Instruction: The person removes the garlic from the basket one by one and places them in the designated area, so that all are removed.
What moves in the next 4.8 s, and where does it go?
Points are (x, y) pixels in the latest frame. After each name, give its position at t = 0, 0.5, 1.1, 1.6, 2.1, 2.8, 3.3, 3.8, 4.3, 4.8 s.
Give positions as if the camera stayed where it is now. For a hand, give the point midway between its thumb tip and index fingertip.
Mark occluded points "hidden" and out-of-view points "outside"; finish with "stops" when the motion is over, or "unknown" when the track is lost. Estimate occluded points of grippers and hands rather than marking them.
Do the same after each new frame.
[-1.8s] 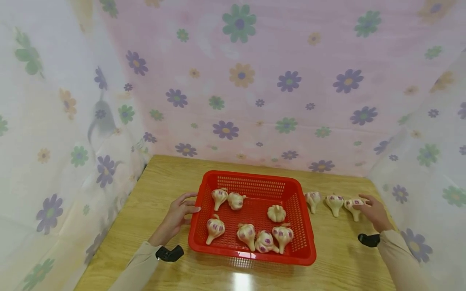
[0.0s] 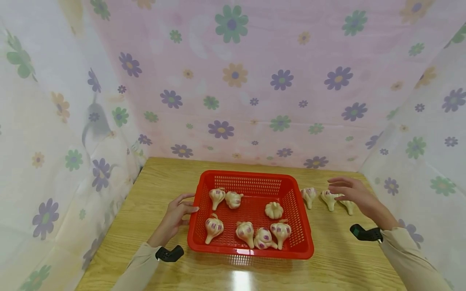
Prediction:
white garlic bulb with purple marks: (274, 210) (274, 210) (274, 210) (274, 210) (274, 210) (266, 210) (264, 219) (265, 219) (266, 218) (272, 212)
right hand: (335, 184) (321, 187) (304, 189) (292, 191) (280, 197) (273, 207) (266, 213) (267, 219) (266, 216) (273, 210)

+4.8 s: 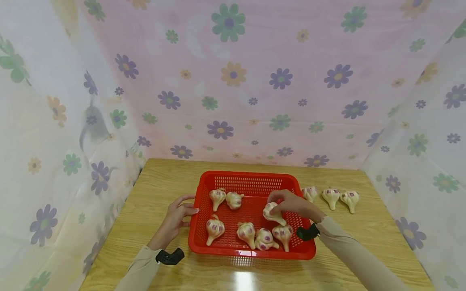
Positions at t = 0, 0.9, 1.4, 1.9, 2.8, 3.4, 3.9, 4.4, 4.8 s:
white garlic bulb with purple marks: (273, 213) (298, 201) (313, 197) (328, 198) (351, 200) (365, 200) (374, 198) (375, 197) (372, 199)
right hand: (274, 210) (300, 198) (317, 194) (330, 194) (355, 194) (367, 194) (374, 192) (374, 190) (374, 194)

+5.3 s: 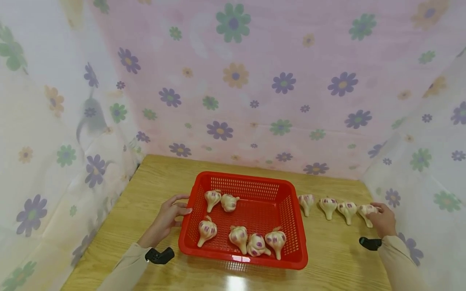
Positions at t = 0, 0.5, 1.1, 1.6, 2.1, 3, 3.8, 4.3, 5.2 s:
white garlic bulb with purple marks: (275, 240) (275, 240) (275, 240) (275, 240) (275, 240) (275, 240) (267, 233) (265, 231) (262, 219)
right hand: (376, 209) (378, 207) (358, 196) (336, 201) (311, 211) (282, 226) (267, 231) (264, 228) (265, 220)

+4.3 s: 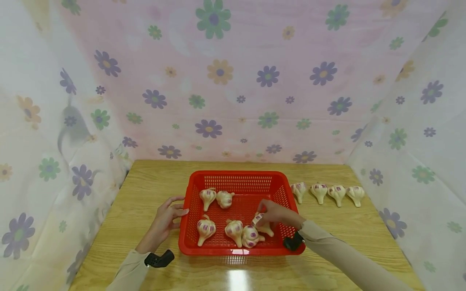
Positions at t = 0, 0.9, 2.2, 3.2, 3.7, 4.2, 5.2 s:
white garlic bulb with purple marks: (263, 223) (259, 212) (289, 193) (311, 197) (307, 205) (308, 210) (307, 212)
right hand: (262, 220) (262, 212) (293, 192) (315, 196) (311, 202) (312, 208) (312, 207)

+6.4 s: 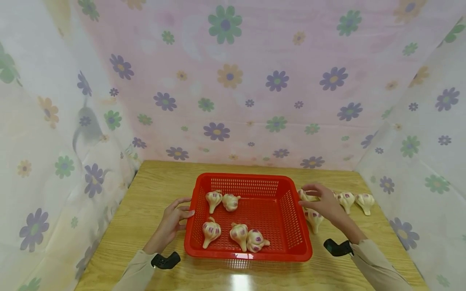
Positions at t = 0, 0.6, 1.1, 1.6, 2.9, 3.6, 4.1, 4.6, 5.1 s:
right hand: (305, 196) (284, 195) (267, 195) (251, 198) (230, 204) (229, 208) (228, 207) (232, 205) (238, 202)

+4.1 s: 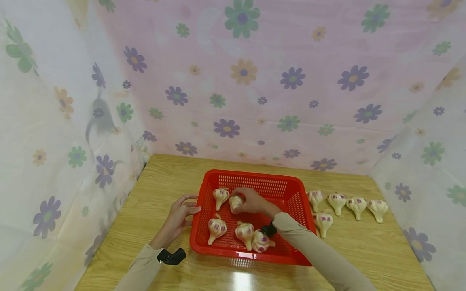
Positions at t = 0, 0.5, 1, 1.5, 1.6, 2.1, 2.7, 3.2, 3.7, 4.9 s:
white garlic bulb with purple marks: (236, 204) (241, 202) (246, 201) (254, 198) (255, 198) (266, 194) (282, 189) (298, 190) (311, 192) (338, 205)
right hand: (235, 206) (239, 204) (246, 202) (253, 199) (255, 198) (267, 194) (284, 187) (303, 187) (317, 190) (343, 199)

